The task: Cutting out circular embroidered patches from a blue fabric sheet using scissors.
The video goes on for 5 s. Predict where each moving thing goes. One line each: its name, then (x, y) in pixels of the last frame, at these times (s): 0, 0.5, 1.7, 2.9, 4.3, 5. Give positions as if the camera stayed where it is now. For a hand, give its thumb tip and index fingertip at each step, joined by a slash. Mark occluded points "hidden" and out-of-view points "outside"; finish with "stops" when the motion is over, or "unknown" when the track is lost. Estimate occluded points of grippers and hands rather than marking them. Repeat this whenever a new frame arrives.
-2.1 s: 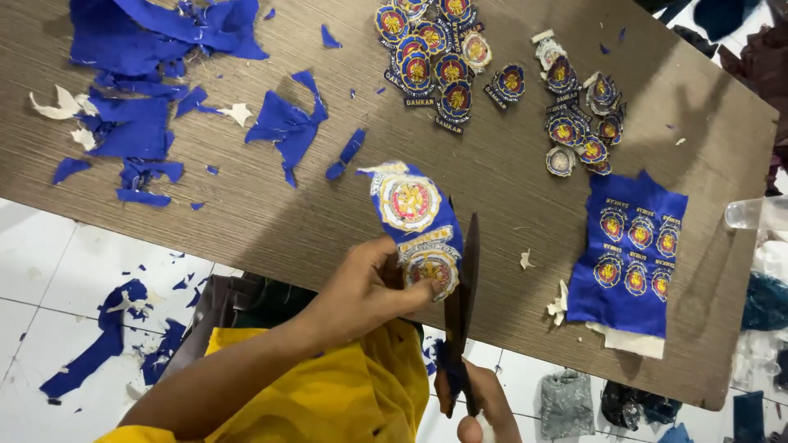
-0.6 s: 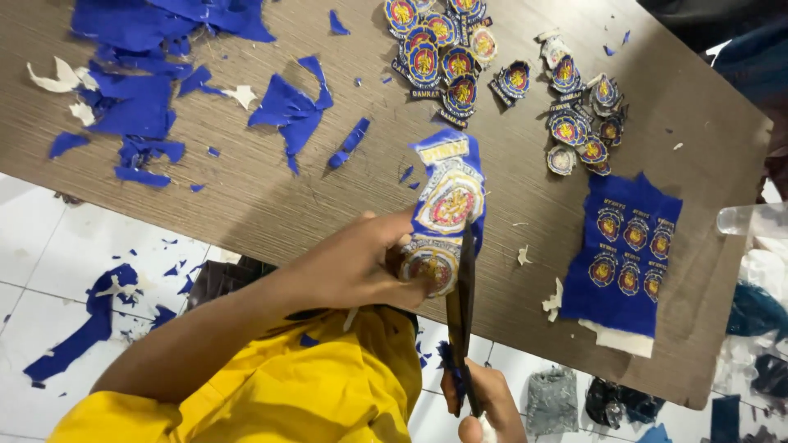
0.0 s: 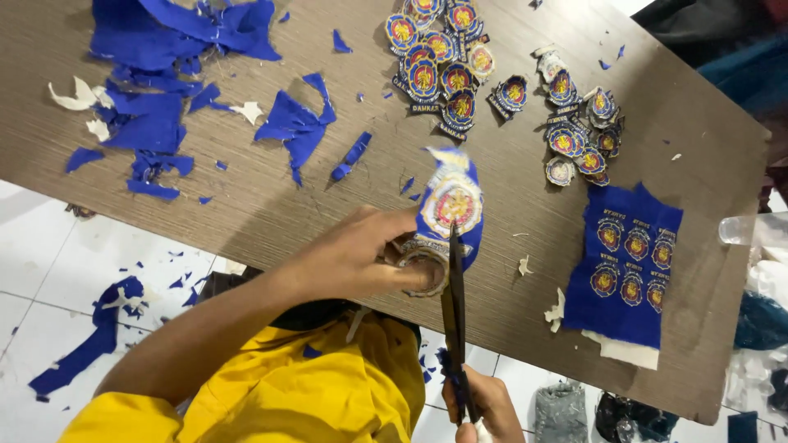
large black scissors: (456, 335) (455, 324) (451, 327) (451, 325) (463, 305) (466, 311)
blue fabric strip with two embroidered patches: (441, 229) (433, 246) (428, 228) (427, 224) (468, 277) (457, 253)
left hand: (432, 278)/(446, 247) (452, 275)/(445, 251) (443, 268)/(442, 251) (436, 261)/(446, 231) (510, 335)/(480, 209) (465, 269)/(470, 249)
right hand: (462, 412)/(448, 413) (457, 402)/(427, 405) (449, 403)/(431, 408) (450, 411)/(437, 405) (456, 407)/(441, 391) (463, 411)/(442, 389)

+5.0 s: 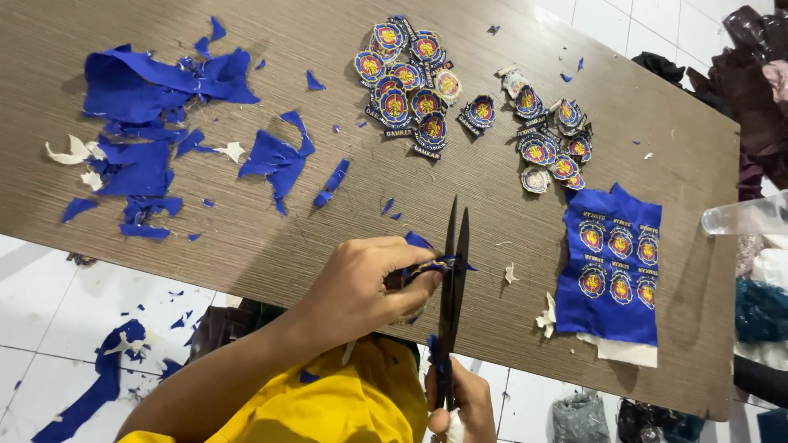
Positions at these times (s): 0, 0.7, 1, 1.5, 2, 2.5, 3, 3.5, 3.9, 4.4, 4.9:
large black scissors: (447, 322) (444, 338) (442, 340) (443, 346) (442, 344) (463, 327) (498, 309) (510, 290) (469, 273) (497, 275) (502, 277)
blue fabric strip with two embroidered patches: (427, 267) (412, 328) (406, 333) (409, 344) (413, 340) (398, 296) (420, 299) (418, 314) (397, 350) (405, 293) (404, 313)
left hand: (435, 281)/(440, 262) (439, 297)/(433, 306) (434, 301)/(435, 301) (438, 303)/(432, 314) (437, 304)/(438, 303) (382, 259)/(439, 265) (446, 345)/(445, 274) (443, 325)/(446, 238) (464, 305)/(454, 209) (413, 326)/(384, 315) (323, 246)/(314, 206)
right hand: (446, 420)/(433, 404) (455, 423)/(426, 375) (456, 420)/(432, 409) (453, 422)/(434, 415) (443, 422)/(434, 414) (457, 405)/(436, 389) (448, 396)/(454, 362) (451, 332)/(449, 339) (439, 322)/(443, 340) (420, 322)/(440, 327) (421, 312)/(442, 320)

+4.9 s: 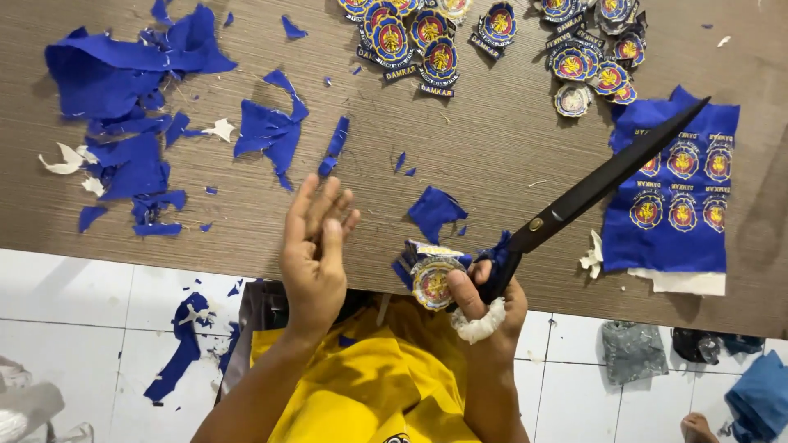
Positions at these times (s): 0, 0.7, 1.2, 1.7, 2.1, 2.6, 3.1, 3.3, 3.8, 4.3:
large black scissors: (538, 225) (505, 279) (503, 288) (494, 282) (522, 283) (550, 207) (573, 224) (581, 229) (600, 231) (580, 251)
blue fabric strip with two embroidered patches: (432, 276) (402, 196) (401, 191) (391, 192) (414, 203) (439, 270) (442, 266) (444, 264) (450, 268) (427, 239)
left hand: (332, 222)/(314, 179) (408, 245)/(399, 206) (408, 239)/(392, 194) (400, 238)/(388, 193) (413, 247)/(413, 209) (425, 270)/(433, 266) (451, 303)/(449, 256) (452, 288)/(459, 272) (310, 244)/(378, 265) (426, 269)/(438, 230)
right hand: (450, 273)/(473, 278) (479, 339)/(509, 305) (486, 318)/(521, 337) (491, 322)/(509, 347) (495, 329)/(500, 334) (475, 270)/(488, 267) (473, 273)/(494, 281) (477, 274)/(496, 284) (497, 280)/(515, 280) (533, 299)/(515, 301)

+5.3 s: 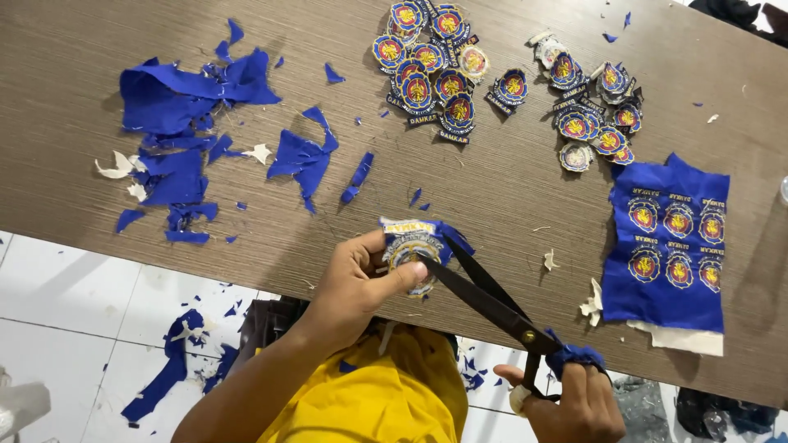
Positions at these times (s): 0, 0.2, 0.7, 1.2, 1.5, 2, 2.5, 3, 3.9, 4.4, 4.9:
large black scissors: (522, 331) (529, 324) (543, 324) (518, 338) (522, 339) (539, 335) (523, 335) (533, 334) (455, 350) (454, 347) (460, 347)
blue fabric strip with two embroidered patches: (412, 250) (420, 257) (419, 253) (416, 238) (427, 245) (430, 254) (413, 254) (411, 250) (405, 235) (402, 237) (400, 241)
left hand: (426, 270)/(430, 250) (433, 284)/(437, 265) (431, 275)/(433, 261) (412, 262)/(409, 215) (415, 268)/(415, 222) (414, 272)/(417, 238) (425, 291)/(427, 264) (420, 284)/(420, 258) (421, 276)/(417, 253) (420, 276)/(418, 250) (411, 271)/(408, 243)
right hand: (495, 359)/(559, 379) (496, 357)/(560, 380) (528, 353)/(554, 393) (502, 374)/(550, 381) (503, 377)/(550, 378) (527, 378)/(551, 400) (503, 376)/(551, 388) (503, 408)/(527, 398) (474, 425)/(460, 435) (469, 425)/(460, 433) (462, 431)/(476, 435)

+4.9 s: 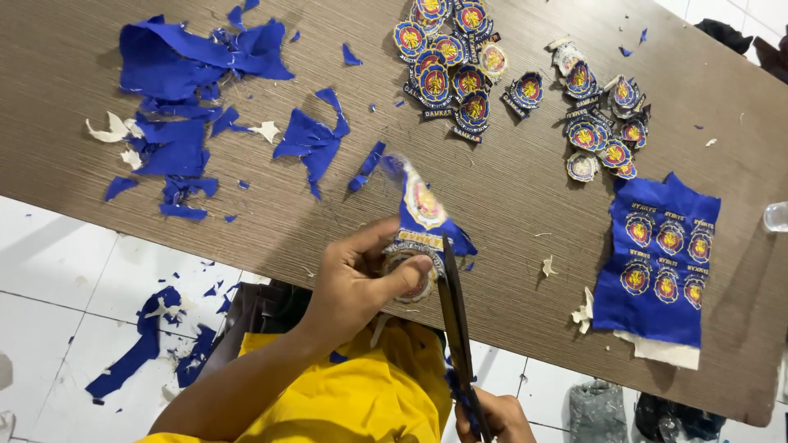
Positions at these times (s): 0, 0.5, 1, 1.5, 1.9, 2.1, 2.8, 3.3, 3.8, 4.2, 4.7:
large black scissors: (458, 345) (459, 345) (460, 345) (464, 346) (466, 345) (467, 345) (470, 343) (472, 350) stops
blue fabric strip with two embroidered patches: (419, 234) (428, 239) (433, 243) (433, 248) (440, 253) (440, 253) (451, 255) (457, 268) (457, 268) (449, 270) (440, 275)
left hand: (428, 265)/(426, 237) (434, 272)/(424, 226) (441, 276)/(432, 228) (440, 282)/(433, 225) (445, 288)/(442, 231) (445, 289)/(437, 230) (454, 296)/(448, 232) (463, 304)/(439, 263) (463, 303)/(420, 271) (461, 302)/(413, 273) (452, 302)/(406, 275)
right hand: (455, 428)/(468, 432) (450, 418)/(458, 427) (449, 424)/(457, 430) (453, 432)/(465, 431) (455, 428)/(463, 428) (456, 425)/(463, 428) (448, 414)/(465, 424) (447, 419)/(465, 423) (453, 429)/(462, 428) (460, 426)/(465, 430) (458, 433)/(467, 432)

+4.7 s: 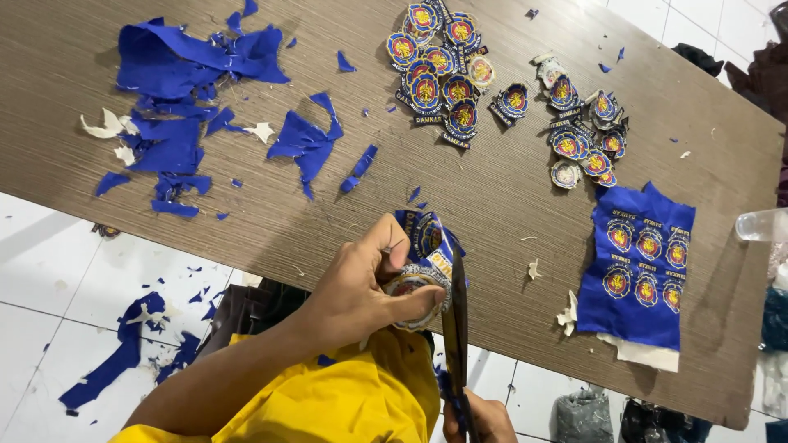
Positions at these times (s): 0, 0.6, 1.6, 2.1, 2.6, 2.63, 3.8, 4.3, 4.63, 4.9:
large black scissors: (456, 351) (449, 351) (439, 362) (440, 362) (442, 356) (442, 357) (442, 351) stops
blue fabric strip with two embroidered patches: (426, 267) (427, 249) (415, 237) (397, 278) (400, 277) (399, 277) (402, 276) (399, 276) (396, 272) (394, 267)
left hand: (437, 293)/(393, 268) (429, 277)/(407, 245) (413, 255)/(415, 202) (410, 287)/(393, 243) (418, 291)/(391, 244) (418, 291)/(391, 243) (419, 291)/(391, 241) (415, 286)/(391, 240) (412, 285)/(392, 239) (419, 280)/(396, 236)
right hand: (443, 429)/(453, 430) (433, 424)/(442, 427) (434, 406)/(431, 432) (459, 433)/(440, 438) (464, 422)/(441, 434) (464, 420)/(441, 434) (461, 419)/(448, 439) (455, 427)/(451, 438) (458, 430)/(453, 437) (438, 415)/(457, 436)

